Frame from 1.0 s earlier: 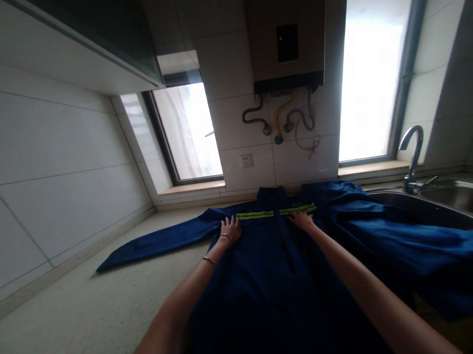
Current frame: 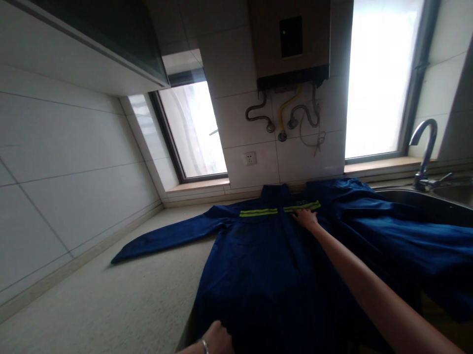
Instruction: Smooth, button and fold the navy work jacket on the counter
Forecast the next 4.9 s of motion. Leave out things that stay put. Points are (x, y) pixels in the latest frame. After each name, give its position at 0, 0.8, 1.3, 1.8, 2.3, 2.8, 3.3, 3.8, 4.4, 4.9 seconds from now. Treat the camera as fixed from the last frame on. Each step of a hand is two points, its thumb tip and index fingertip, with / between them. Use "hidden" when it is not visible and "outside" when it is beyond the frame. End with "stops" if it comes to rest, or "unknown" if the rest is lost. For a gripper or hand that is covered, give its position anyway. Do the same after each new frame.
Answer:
navy work jacket with yellow stripes: (285, 254) (283, 252) (279, 250) (275, 249) (276, 250) stops
left hand: outside (266, 227)/(262, 218) (267, 229)/(264, 221) (266, 230)/(264, 221) (267, 230)/(263, 221) (267, 229)/(263, 221) (267, 229)/(264, 221) (271, 211)/(269, 213) (274, 209)/(271, 210) (271, 206)/(272, 206)
right hand: (293, 214)/(295, 210) (292, 214)/(297, 211) (280, 202)/(284, 205) (275, 205)/(275, 207) (275, 206)/(274, 206) (276, 205)/(275, 207) (276, 206)/(276, 207) (279, 207)/(276, 209) (279, 207)/(276, 204) (281, 205)/(278, 202)

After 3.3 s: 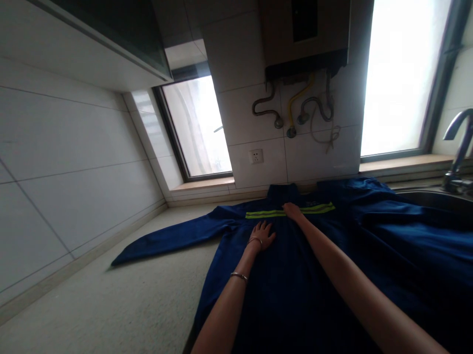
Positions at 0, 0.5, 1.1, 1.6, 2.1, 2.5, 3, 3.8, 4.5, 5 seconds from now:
left hand: (276, 234)/(272, 224) (280, 214)/(278, 215) (283, 211)/(279, 212) (280, 207)/(281, 207) (281, 206)/(282, 206) (281, 207)/(282, 206) (283, 205)/(285, 203) (285, 208)/(285, 209) (273, 207)/(274, 204) (269, 210)/(266, 204)
right hand: (285, 207)/(284, 209) (288, 209)/(285, 211) (288, 209)/(285, 206) (291, 207)/(287, 204) (287, 207)/(284, 205) (287, 204)/(286, 205) (288, 203)/(288, 204) (286, 208)/(285, 207) (295, 205)/(291, 199) (290, 210)/(289, 205)

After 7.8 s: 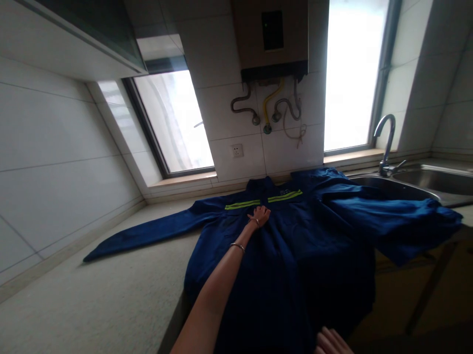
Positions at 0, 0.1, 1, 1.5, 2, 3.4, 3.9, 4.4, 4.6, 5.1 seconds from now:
navy work jacket with yellow stripes: (273, 248) (274, 248) (274, 251) (272, 246) (272, 239) (276, 242) (276, 242) (276, 241) (275, 240) (275, 236)
left hand: (269, 210)/(268, 213) (270, 213)/(267, 213) (262, 215)/(265, 210) (259, 214)/(254, 207) (256, 209)/(253, 203) (275, 230)/(270, 230) (292, 298)/(262, 280) unknown

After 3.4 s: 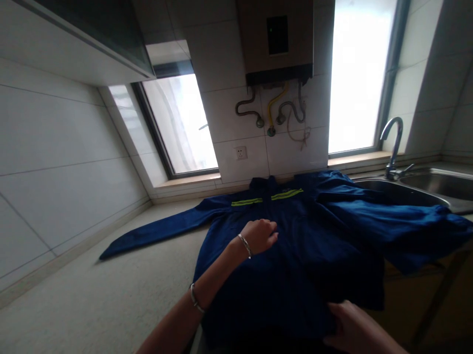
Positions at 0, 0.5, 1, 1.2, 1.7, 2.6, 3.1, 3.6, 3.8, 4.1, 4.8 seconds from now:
navy work jacket with yellow stripes: (279, 246) (279, 248) (280, 247) (279, 246) (279, 242) (276, 240) (276, 239) (279, 236) stops
left hand: (278, 235)/(273, 235) (295, 306)/(265, 286) unknown
right hand: (329, 336)/(325, 325) (324, 314)/(321, 304) (322, 293)/(324, 274) (316, 288)/(309, 267) (312, 285)/(299, 270) (302, 283)/(294, 282) (301, 287)/(294, 288) (305, 278)/(294, 269) (300, 276)/(293, 268) (303, 265)/(299, 271) (303, 277)/(295, 274)

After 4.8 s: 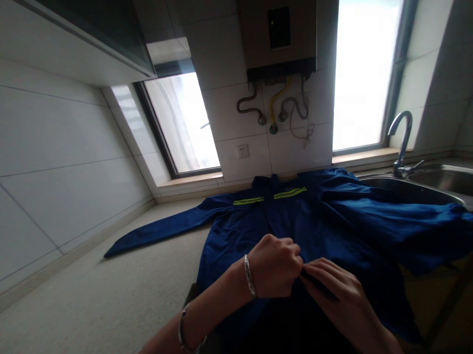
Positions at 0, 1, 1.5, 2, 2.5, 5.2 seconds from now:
left hand: (295, 273)/(290, 273) (233, 226)/(223, 220) unknown
right hand: (308, 279)/(299, 276) (296, 314)/(293, 319) (303, 199)/(295, 197) (300, 197)/(292, 197) (298, 202)/(294, 201) (294, 198)/(291, 202)

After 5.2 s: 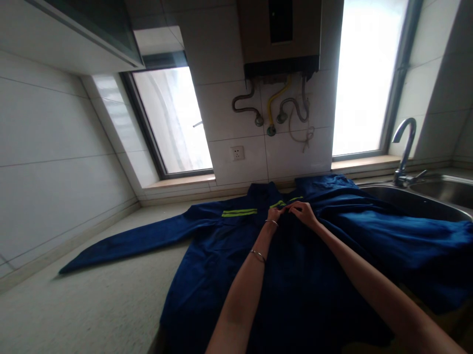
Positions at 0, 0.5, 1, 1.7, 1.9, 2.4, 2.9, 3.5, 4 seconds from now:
right hand: (292, 209)/(289, 213) (291, 210)/(288, 215) (289, 213)/(285, 217) (289, 209)/(283, 208) (289, 209)/(285, 208) (291, 208)/(287, 207) stops

